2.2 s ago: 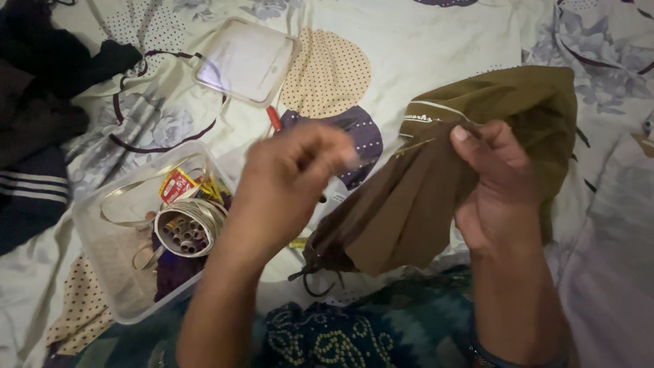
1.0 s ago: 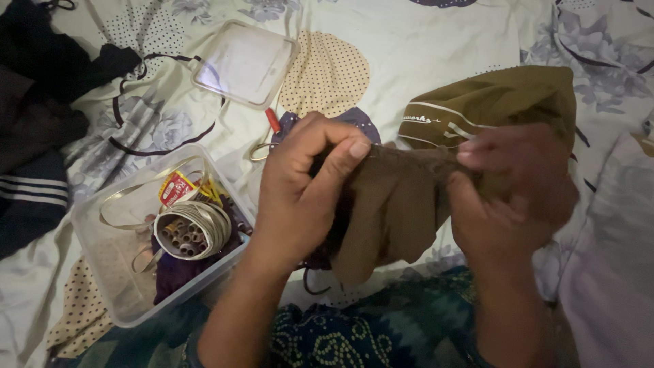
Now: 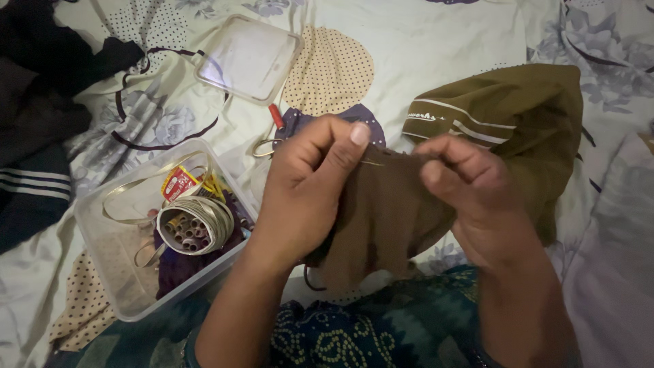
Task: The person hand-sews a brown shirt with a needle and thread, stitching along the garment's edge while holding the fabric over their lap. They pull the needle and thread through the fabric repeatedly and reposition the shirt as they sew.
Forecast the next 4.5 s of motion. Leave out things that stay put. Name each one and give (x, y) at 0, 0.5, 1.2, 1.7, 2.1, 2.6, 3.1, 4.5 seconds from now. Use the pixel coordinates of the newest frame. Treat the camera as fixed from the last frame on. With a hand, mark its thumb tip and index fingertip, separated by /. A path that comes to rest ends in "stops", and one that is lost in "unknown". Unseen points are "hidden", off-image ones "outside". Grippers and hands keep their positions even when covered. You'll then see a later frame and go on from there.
brown shirt: (404, 199) (409, 196) (424, 202) (443, 192) (429, 192) (426, 198) stops
sewing needle with thread: (372, 163) (385, 157) (411, 167) (349, 138) (325, 112) (418, 159) (414, 158) (418, 163)
left hand: (359, 133)/(364, 159) (375, 136)/(371, 158) (401, 183)/(394, 173) (338, 147)/(330, 139) (292, 108)/(299, 113) (405, 171)/(406, 153) (398, 168)/(403, 145) (402, 173)/(407, 151)
right hand: (431, 164)/(419, 157) (442, 146)/(426, 126) (444, 140)/(459, 135) (497, 122)/(500, 122) (465, 134)/(473, 132) (454, 137)/(457, 137) (453, 137)/(455, 138) (453, 140)/(460, 136)

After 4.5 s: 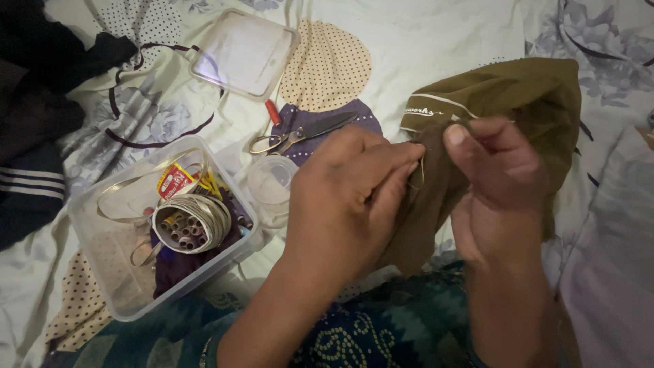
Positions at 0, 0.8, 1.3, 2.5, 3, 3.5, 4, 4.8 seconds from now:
brown shirt: (431, 194) (430, 199) (432, 201) (421, 198) (428, 194) (429, 189) (432, 190) (414, 195)
sewing needle with thread: (423, 157) (422, 160) (424, 165) (405, 152) (407, 182) (400, 161) (392, 169) (375, 158)
left hand: (407, 167)/(413, 146) (409, 164)/(411, 149) (414, 171)/(407, 160) (374, 133)/(374, 129) (394, 156)/(384, 132) (379, 149)/(388, 129) (379, 143)/(371, 139) (357, 127)/(352, 161)
right hand: (457, 134)/(465, 130) (449, 144)/(464, 132) (455, 146)/(462, 138) (436, 134)/(443, 133) (460, 127)/(461, 127) (460, 128)/(465, 128) (468, 122)/(472, 123) (426, 160)/(423, 154)

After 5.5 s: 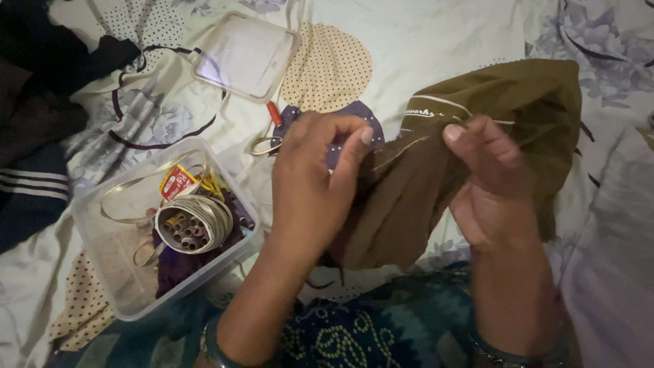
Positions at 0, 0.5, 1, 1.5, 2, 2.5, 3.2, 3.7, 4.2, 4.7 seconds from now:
brown shirt: (424, 189) (430, 195) (441, 189) (421, 193) (425, 195) (424, 195) (423, 194) (425, 196) (427, 197) (425, 206)
sewing needle with thread: (380, 164) (416, 158) (356, 125) (386, 138) (418, 153) (420, 154) (422, 153) (417, 159) (420, 160) (428, 165)
left hand: (367, 134)/(360, 132) (402, 175)/(394, 171) (344, 131)/(337, 132) (370, 138)/(363, 141) (407, 165)/(403, 150) (410, 166)/(408, 149) (411, 161)/(403, 151) (409, 165)/(406, 151) (414, 164)/(405, 152) (422, 176)/(415, 158)
right hand: (453, 132)/(458, 133) (453, 129)/(468, 127) (486, 123)/(497, 120) (431, 140)/(446, 134) (443, 138)/(451, 132) (449, 132)/(449, 130) (444, 136)/(444, 130) (444, 148)/(461, 137) (445, 147)/(455, 133) (445, 157)/(431, 123)

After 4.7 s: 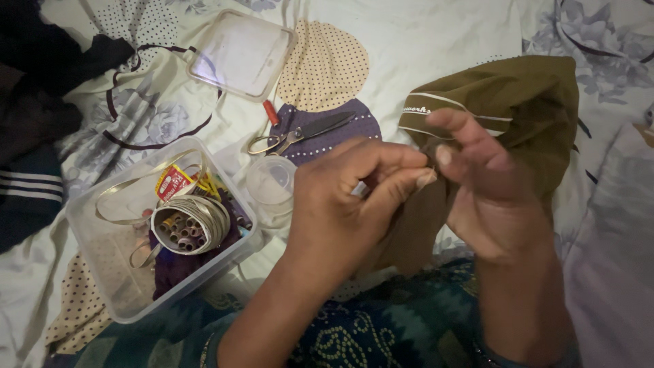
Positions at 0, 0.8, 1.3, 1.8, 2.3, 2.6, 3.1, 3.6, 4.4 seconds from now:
brown shirt: (427, 204) (411, 195) (407, 202) (408, 197) (424, 213) (418, 198) (398, 198) (410, 198) (403, 199)
sewing needle with thread: (431, 164) (401, 147) (404, 143) (399, 133) (432, 158) (426, 154) (381, 161) hidden hidden
left hand: (425, 174)/(417, 156) (388, 151)/(378, 100) (399, 151)/(396, 134) (385, 139)/(386, 132) (417, 186)/(415, 182) (395, 161)/(386, 160) (332, 113)/(338, 144) (386, 182)/(371, 181) (365, 166)/(370, 145)
right hand: (447, 155)/(433, 120) (420, 138)/(434, 123) (409, 139)/(428, 127) (423, 134)/(438, 124) (444, 129)/(459, 123) (444, 133)/(458, 124) (411, 182)/(416, 165) (450, 148)/(440, 142) (415, 164)/(424, 153)

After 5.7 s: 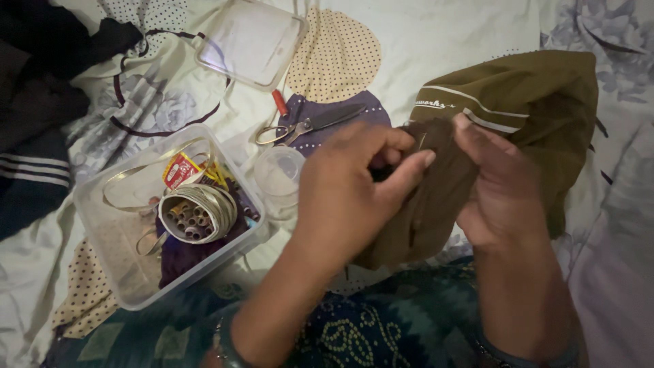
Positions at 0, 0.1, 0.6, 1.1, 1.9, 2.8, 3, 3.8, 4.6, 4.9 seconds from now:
brown shirt: (437, 189) (440, 189) (437, 189) (442, 188) (431, 193) (437, 191) (436, 191) (439, 196) (424, 197) (422, 207)
sewing needle with thread: (422, 141) (421, 139) (428, 149) (416, 139) (408, 158) (432, 140) (433, 140) (435, 152) hidden hidden
left hand: (424, 156)/(406, 147) (422, 152)/(407, 148) (403, 141)/(407, 156) (396, 157)/(391, 158) (401, 144)/(392, 143) (410, 163)/(420, 136) (409, 161)/(420, 137) (426, 160)/(418, 143) (413, 153)/(407, 138) (429, 144)/(422, 138)
right hand: (468, 123)/(439, 120) (468, 122)/(442, 118) (487, 117)/(456, 112) (490, 115)/(462, 111) (459, 139)/(433, 134) (472, 137)/(445, 126) (473, 137)/(440, 120) (465, 143)/(433, 138) (432, 132)/(407, 132) (434, 137)/(413, 128)

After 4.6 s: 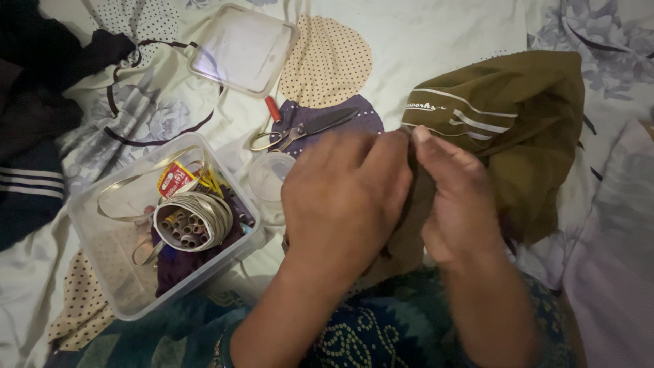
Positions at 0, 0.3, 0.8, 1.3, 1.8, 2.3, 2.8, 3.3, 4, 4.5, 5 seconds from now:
brown shirt: (419, 199) (417, 210) (438, 199) (417, 195) (409, 202) (414, 192) (419, 199) (416, 210) (416, 212) (415, 206) (408, 209)
sewing needle with thread: hidden hidden (428, 152) (409, 164) (408, 163) (408, 161) (409, 173) hidden hidden hidden hidden
left hand: (407, 157)/(400, 142) (420, 150)/(413, 144) (413, 169)/(407, 173) (380, 133)/(385, 152) (376, 129)/(368, 161) (375, 124)/(369, 162) (394, 147)/(385, 166) (403, 161)/(407, 149) (400, 155)/(395, 157) (403, 158)/(401, 150) (397, 144)/(393, 156)
right hand: (426, 135)/(401, 135) (427, 140)/(406, 131) (457, 122)/(435, 123) (445, 142)/(427, 141) (431, 190)/(458, 182) (460, 146)/(469, 154) (443, 153)/(481, 171) (426, 169)/(473, 181) (418, 176)/(480, 191) (422, 163)/(478, 184) (416, 169)/(472, 186)

